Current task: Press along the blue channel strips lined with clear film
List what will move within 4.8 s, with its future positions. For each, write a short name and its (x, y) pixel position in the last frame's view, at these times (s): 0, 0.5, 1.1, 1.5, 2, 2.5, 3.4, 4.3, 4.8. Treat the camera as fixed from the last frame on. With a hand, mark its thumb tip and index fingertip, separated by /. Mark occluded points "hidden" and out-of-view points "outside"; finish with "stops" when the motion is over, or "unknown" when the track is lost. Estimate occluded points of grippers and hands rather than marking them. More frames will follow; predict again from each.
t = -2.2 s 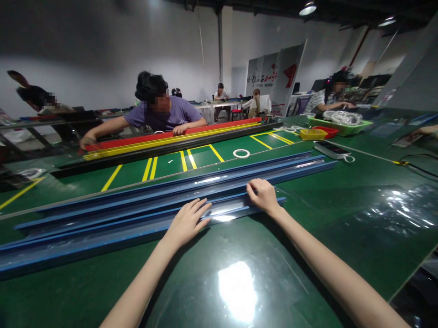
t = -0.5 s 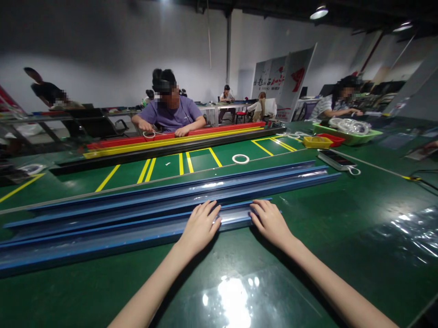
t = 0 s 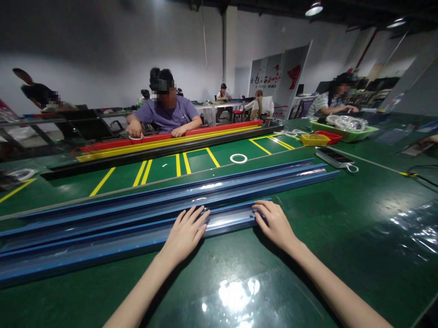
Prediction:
left hand: (204, 226)/(210, 212) (217, 222)/(220, 212) (212, 228)/(218, 215) (220, 224)/(223, 214) (212, 228)/(217, 217) (227, 226)/(231, 214) (226, 232)/(229, 217) (207, 236)/(210, 221) (218, 232)/(218, 221)
right hand: (257, 213)/(252, 209) (262, 210)/(258, 205) (259, 215)/(253, 209) (253, 220)/(247, 212) (259, 215)/(254, 208) (254, 219)/(250, 211) (254, 220)/(248, 211) (258, 216)/(253, 213) (275, 196)/(276, 207)

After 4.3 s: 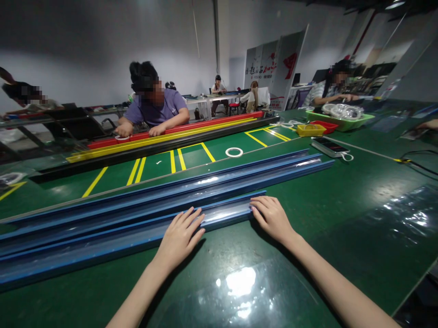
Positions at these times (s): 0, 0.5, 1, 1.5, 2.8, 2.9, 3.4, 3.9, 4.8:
blue channel strip lined with clear film: (137, 237) (138, 237) (145, 236) stops
left hand: (203, 231)/(206, 216) (214, 227)/(214, 215) (216, 227)/(218, 214) (212, 225)/(219, 217) (213, 224)/(216, 218) (213, 224)/(216, 219) (213, 225)/(215, 221) stops
right hand: (254, 209)/(249, 206) (271, 188)/(272, 199) (267, 193)/(272, 203) (267, 195)/(271, 202) (266, 200)/(268, 202) stops

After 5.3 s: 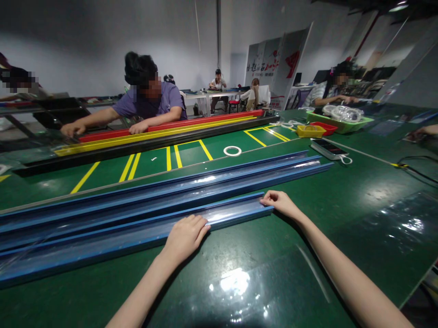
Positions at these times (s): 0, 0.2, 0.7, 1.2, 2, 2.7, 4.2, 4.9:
blue channel strip lined with clear film: (140, 235) (141, 235) (139, 236) (138, 235) (118, 242) (103, 246) (105, 243) (92, 248)
left hand: (209, 226)/(205, 228) (209, 227)/(204, 229) (209, 227)/(204, 226) (209, 227)/(208, 227) (210, 227)/(205, 224) (193, 234)/(185, 232) (193, 232)/(182, 225) (194, 231)/(182, 229)
right hand: (261, 201)/(265, 204) (260, 201)/(265, 204) (260, 201)/(265, 204) (261, 201)/(265, 204) (261, 201)/(266, 203) (261, 200)/(266, 203) (260, 200)/(265, 202) (221, 202)/(222, 202)

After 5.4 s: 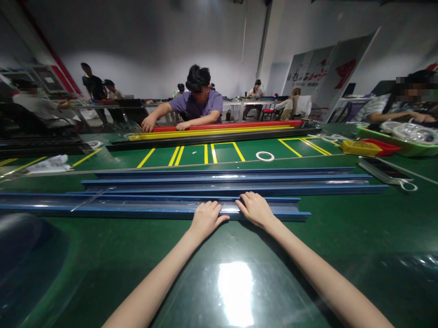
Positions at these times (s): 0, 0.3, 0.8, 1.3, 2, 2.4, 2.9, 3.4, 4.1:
blue channel strip lined with clear film: (159, 207) (171, 208) (183, 206) (185, 207) (186, 205) (185, 205) (190, 205) (194, 206) (199, 205)
left hand: (229, 218)/(219, 213) (244, 219)/(238, 210) (233, 217)/(226, 207) (230, 215)/(221, 213) (230, 214)/(221, 212) (230, 213)/(222, 209) (224, 211)/(218, 209) (223, 209)/(221, 205) (228, 213)/(220, 204)
right hand: (237, 201)/(242, 202) (254, 201)/(255, 201) (275, 198)/(272, 197) (277, 198)/(273, 195) (276, 199)/(273, 196) (264, 198)/(266, 198) (231, 196)/(232, 198) (237, 196)/(237, 198) (254, 195)/(253, 197)

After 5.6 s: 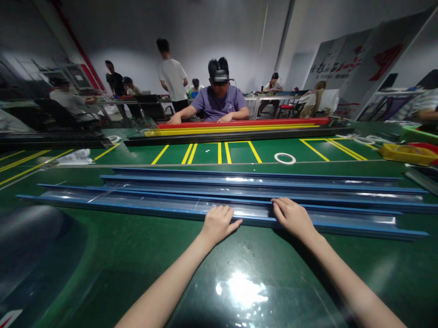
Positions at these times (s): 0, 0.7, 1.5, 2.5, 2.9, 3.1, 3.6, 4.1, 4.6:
blue channel strip lined with clear film: (209, 210) (212, 209) (224, 212) (224, 211) (224, 212) (224, 212) stops
left hand: (241, 220)/(230, 219) (241, 220)/(230, 218) (225, 221)/(216, 213) (221, 220)/(210, 217) stops
right hand: (274, 205)/(270, 203) (275, 204)/(270, 202) (278, 204)/(273, 203) (289, 206)/(284, 202) (288, 206)/(284, 203) (289, 206)/(284, 203) (286, 208)/(284, 203) (245, 211)/(242, 210) (233, 220)/(231, 214)

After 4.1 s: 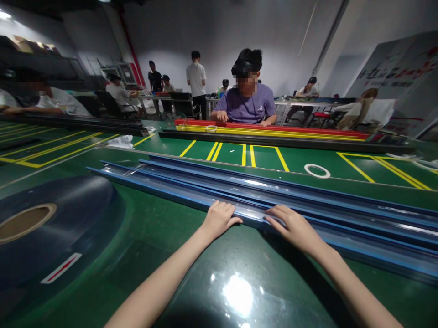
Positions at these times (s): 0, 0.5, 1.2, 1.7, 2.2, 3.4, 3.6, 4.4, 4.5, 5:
left hand: (244, 222)/(231, 216) (243, 221)/(232, 216) (232, 212)/(232, 212) (231, 210)/(229, 211) (234, 211)/(232, 209) (242, 219)/(231, 215) stops
right hand: (270, 218)/(265, 216) (255, 224)/(253, 218) (252, 206)/(256, 206) (252, 206)/(258, 207) (272, 212)/(275, 211) (294, 215)/(292, 214) (294, 216)/(292, 214) (292, 215)/(291, 214) (289, 215)/(288, 213) (250, 223)/(248, 216)

